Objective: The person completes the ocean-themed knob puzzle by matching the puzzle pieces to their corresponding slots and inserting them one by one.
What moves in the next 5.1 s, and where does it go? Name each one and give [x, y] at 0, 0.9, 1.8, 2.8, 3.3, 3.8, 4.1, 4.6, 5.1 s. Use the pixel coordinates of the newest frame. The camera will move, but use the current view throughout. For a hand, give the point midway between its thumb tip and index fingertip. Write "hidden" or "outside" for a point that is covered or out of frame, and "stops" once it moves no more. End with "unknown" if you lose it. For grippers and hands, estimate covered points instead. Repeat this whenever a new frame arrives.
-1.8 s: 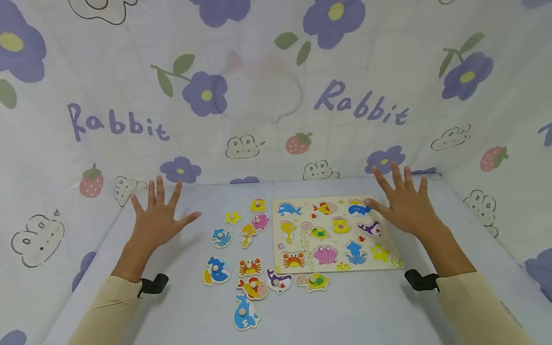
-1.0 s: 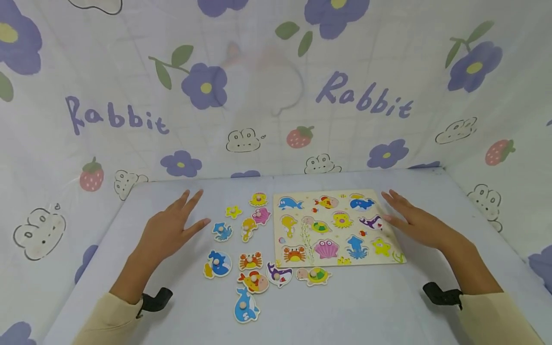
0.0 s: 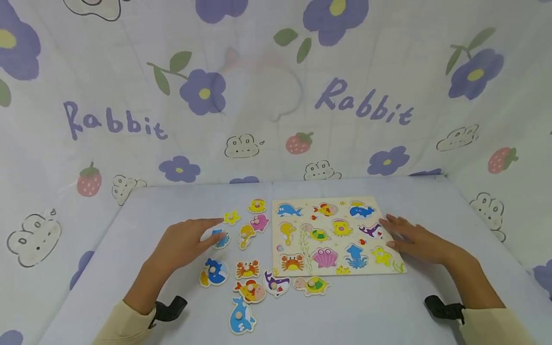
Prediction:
yellow seahorse puzzle piece: [247, 236] [247, 236] [247, 234] [248, 235] [249, 233] [264, 230] [275, 231] [287, 231] [288, 231]
left hand: [233, 225] [246, 226] [249, 233] [253, 231] [254, 230] [268, 227] [277, 227] [287, 226] [289, 227]

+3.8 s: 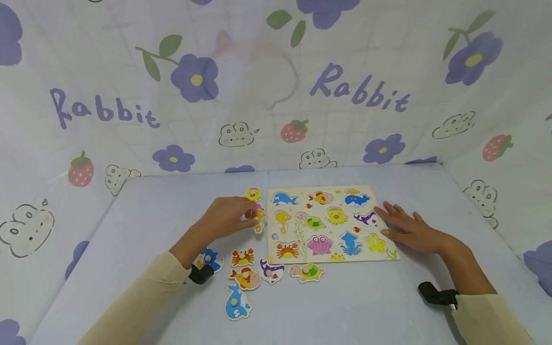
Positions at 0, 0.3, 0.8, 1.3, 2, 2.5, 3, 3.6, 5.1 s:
yellow seahorse puzzle piece: [260, 219] [270, 221] [282, 221] stops
left hand: [263, 217] [272, 217] [283, 216] [284, 217] [286, 215] [268, 208] [236, 217] [219, 242] [225, 245]

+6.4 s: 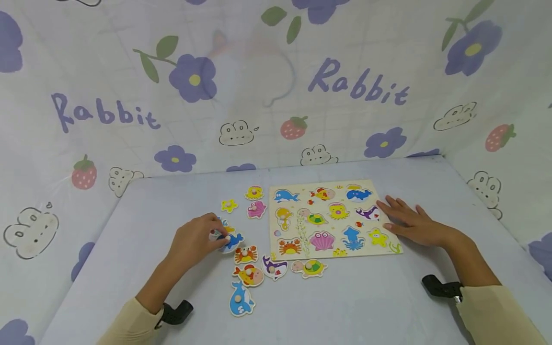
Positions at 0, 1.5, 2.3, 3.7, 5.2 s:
dark blue whale puzzle piece: [229, 241] [308, 198] [346, 195] [360, 196] [361, 195]
left hand: [238, 234] [309, 194] [343, 191] [357, 190] [357, 191]

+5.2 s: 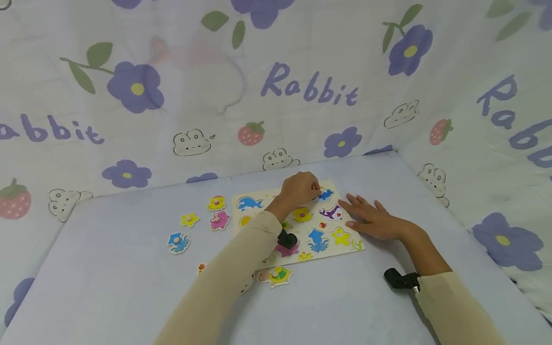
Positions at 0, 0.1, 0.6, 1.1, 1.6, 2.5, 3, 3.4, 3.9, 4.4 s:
left hand: [320, 191] [319, 190] [299, 179] [278, 178] [244, 182] [225, 196] [226, 197] [226, 197] [226, 197] [232, 194]

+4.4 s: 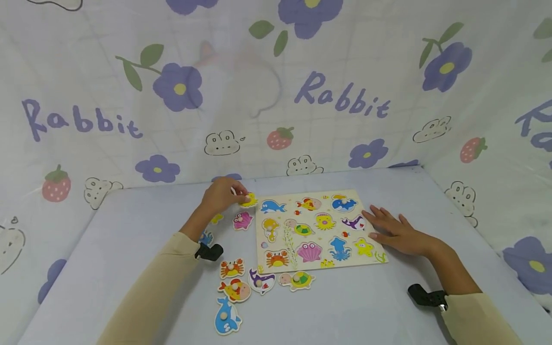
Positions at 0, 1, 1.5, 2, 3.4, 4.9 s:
round yellow sea creature puzzle piece: [248, 200] [292, 212] [309, 218] [322, 221] stops
left hand: [256, 195] [295, 205] [311, 212] [321, 213] stops

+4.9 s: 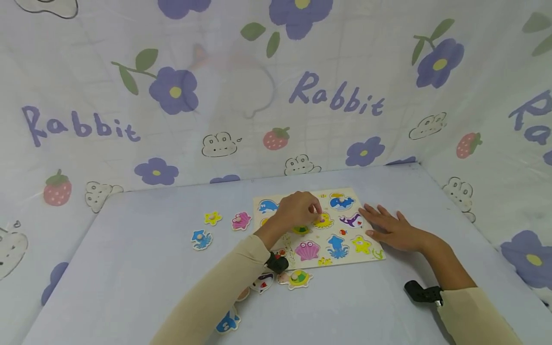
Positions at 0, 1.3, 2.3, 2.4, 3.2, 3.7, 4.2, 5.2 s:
left hand: [322, 213] [267, 207] [246, 214] [247, 214] [247, 221] stops

